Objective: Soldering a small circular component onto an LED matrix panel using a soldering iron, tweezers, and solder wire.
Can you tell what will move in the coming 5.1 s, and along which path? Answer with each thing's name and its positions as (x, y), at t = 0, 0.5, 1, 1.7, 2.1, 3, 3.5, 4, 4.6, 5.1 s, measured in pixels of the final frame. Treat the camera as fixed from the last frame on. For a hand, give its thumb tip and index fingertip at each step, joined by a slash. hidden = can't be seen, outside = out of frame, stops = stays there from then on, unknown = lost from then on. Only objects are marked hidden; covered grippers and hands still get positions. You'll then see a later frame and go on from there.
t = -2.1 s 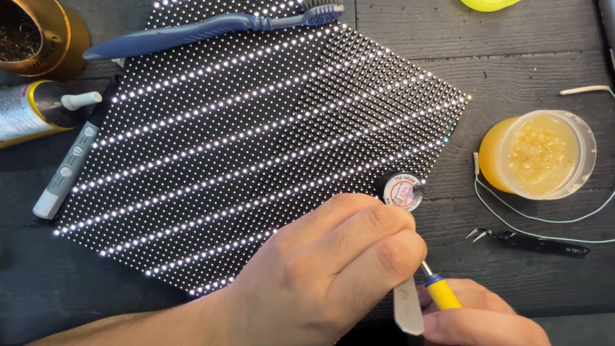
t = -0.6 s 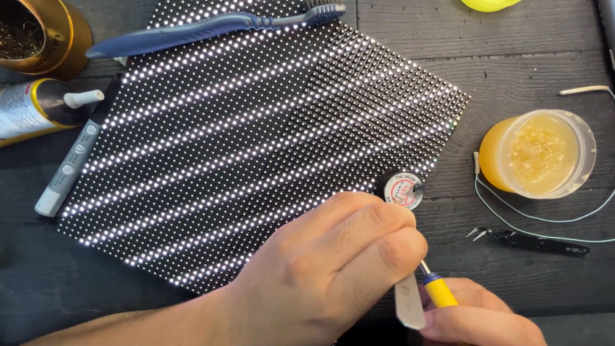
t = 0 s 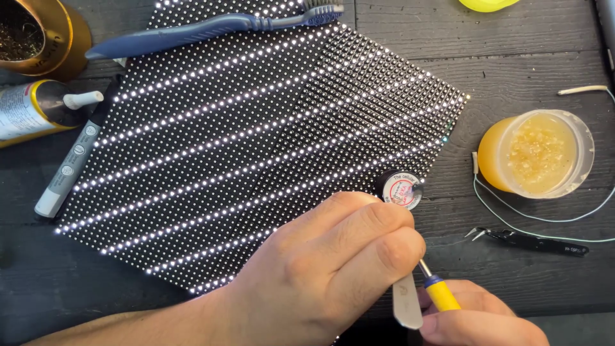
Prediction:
yellow and blue soldering iron: (443, 297) (460, 306) (493, 322) (511, 337) (520, 332) outside outside outside (417, 341) (386, 288)
silver perforated tweezers: (404, 285) (402, 285) (374, 241) (386, 268) (364, 217) (366, 184) (288, 137) stops
blue spool of solder wire: hidden hidden hidden hidden hidden hidden outside outside outside (505, 285)
left hand: (393, 252)/(409, 251) (397, 258)/(414, 254) (399, 242)/(411, 231) (432, 290)/(425, 277) (372, 256)/(413, 236) (422, 275)/(411, 228) outside outside outside (363, 342)/(363, 334)
right hand: (451, 334)/(429, 336) (459, 334)/(440, 332) (482, 334)/outside (462, 320)/outside (490, 309)/outside outside outside outside outside (460, 250)/(490, 245)

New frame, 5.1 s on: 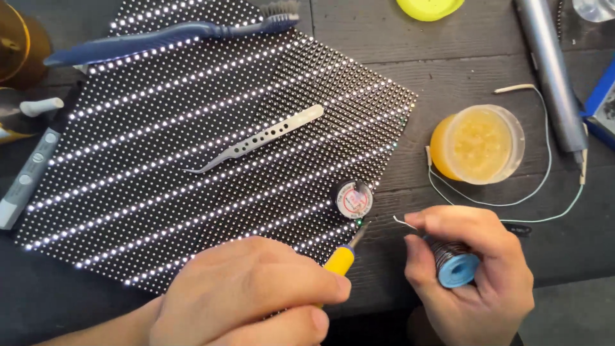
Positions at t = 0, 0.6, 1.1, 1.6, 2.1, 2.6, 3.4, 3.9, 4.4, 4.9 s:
yellow and blue soldering iron: (337, 265) (338, 265) (329, 279) (326, 267) (329, 261) stops
blue spool of solder wire: (452, 261) (442, 262) (441, 262) (430, 254) (424, 252) (422, 251) (419, 249) stops
left hand: (317, 315)/(317, 308) (320, 322)/(319, 319) outside/(311, 332) (314, 338)/(313, 317) (313, 312)/(312, 311) (315, 310)/(312, 311) (320, 298)/(326, 281) (322, 297)/(324, 282) (322, 300)/(326, 279) (322, 299)/(329, 280)
right hand: (411, 233)/(435, 226) (405, 219)/(394, 222) (405, 233)/(397, 236) (399, 228)/(407, 220) (393, 219)/(393, 224) (393, 220)/(391, 222) stops

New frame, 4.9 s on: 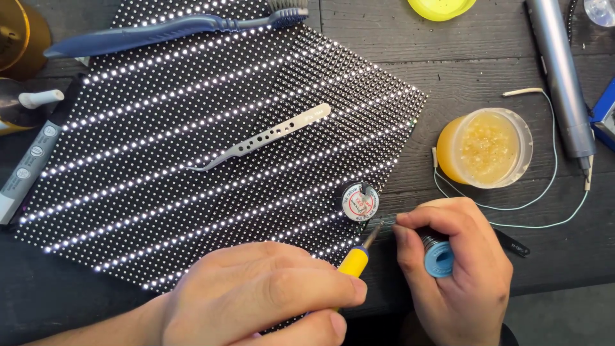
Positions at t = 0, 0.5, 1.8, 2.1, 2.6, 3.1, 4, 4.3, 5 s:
yellow and blue soldering iron: (353, 264) (354, 265) (357, 266) (359, 266) (372, 272) (378, 274) (377, 273) stops
black curved tweezers: (513, 245) (513, 245) (513, 245) (513, 245) (513, 245) (505, 238) (506, 247) (466, 249) (461, 252)
blue spool of solder wire: (437, 254) (449, 261) (473, 270) (515, 272) outside outside stops
left hand: (345, 306)/(353, 287) (346, 312)/(354, 288) (349, 307)/(355, 290) (350, 315)/(340, 314) (356, 339)/(348, 322) outside/(347, 328) (357, 344)/(348, 327) outside/(346, 329) (357, 339)/(342, 325)
right hand: (407, 225)/(405, 224) (412, 224)/(413, 227) (435, 232)/(445, 229) (487, 279)/(557, 267) outside (481, 239)/(513, 217) (490, 246)/(489, 208) (446, 242)/(434, 221) (436, 243)/(422, 230)

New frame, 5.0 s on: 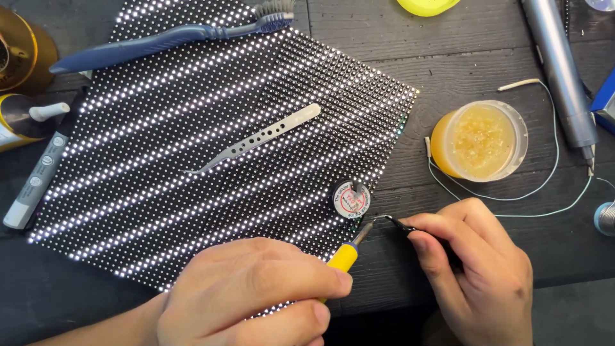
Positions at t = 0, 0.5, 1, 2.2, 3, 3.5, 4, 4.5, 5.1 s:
left hand: (323, 326)/(309, 313) (319, 308)/(309, 310) (323, 302)/(329, 281) (323, 300)/(335, 279) (323, 305)/(331, 279) (319, 297)/(331, 276) (318, 296)/(330, 278) (321, 297)/(332, 275) (323, 298)/(333, 275)

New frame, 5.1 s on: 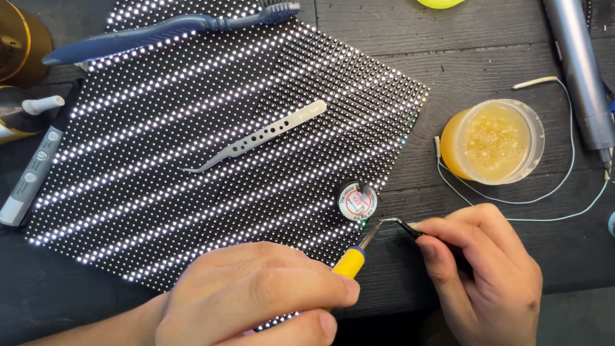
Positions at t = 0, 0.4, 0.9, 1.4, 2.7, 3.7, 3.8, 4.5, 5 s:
yellow and blue soldering iron: (348, 265) (348, 266) (348, 266) (346, 266) (347, 266) (346, 267) (346, 267) (336, 306) hidden
black curved tweezers: (444, 245) (445, 245) (444, 245) (443, 245) (443, 244) (443, 244) (443, 244) (452, 253) (510, 308)
left hand: (334, 312)/(345, 288) (334, 311)/(344, 288) (333, 312)/(342, 290) (331, 308)/(343, 290) (336, 310)/(345, 290) (331, 308)/(340, 295) (331, 309)/(338, 295) outside unknown
right hand: (427, 239)/(418, 226) (427, 239)/(418, 227) (425, 237)/(417, 226) (426, 237)/(418, 225) (425, 237)/(417, 225) (426, 239)/(418, 224) (426, 237)/(418, 225) (437, 247)/(429, 225) (490, 300)/(493, 276)

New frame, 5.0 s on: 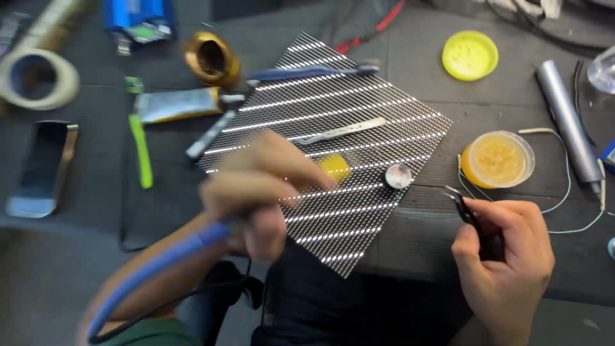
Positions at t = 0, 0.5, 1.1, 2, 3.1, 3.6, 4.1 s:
yellow and blue soldering iron: (327, 171) (160, 83) (168, 177) outside outside (457, 221) (441, 233)
black curved tweezers: (476, 221) (479, 250) (470, 237) (509, 248) (474, 140) (387, 132) (381, 145)
left hand: (267, 220)/(285, 196) (129, 66)/(157, 74) (102, 220)/(146, 184) (410, 199)/(437, 180) (489, 174)/(486, 165) (409, 147)/(404, 145) (398, 147)/(396, 144)
right hand: (467, 224)/(467, 204) (472, 248)/(466, 230) (466, 243)/(463, 220) (595, 314)/(590, 272) (597, 332)/(574, 304) (462, 266)/(445, 253) (430, 250)/(428, 267)

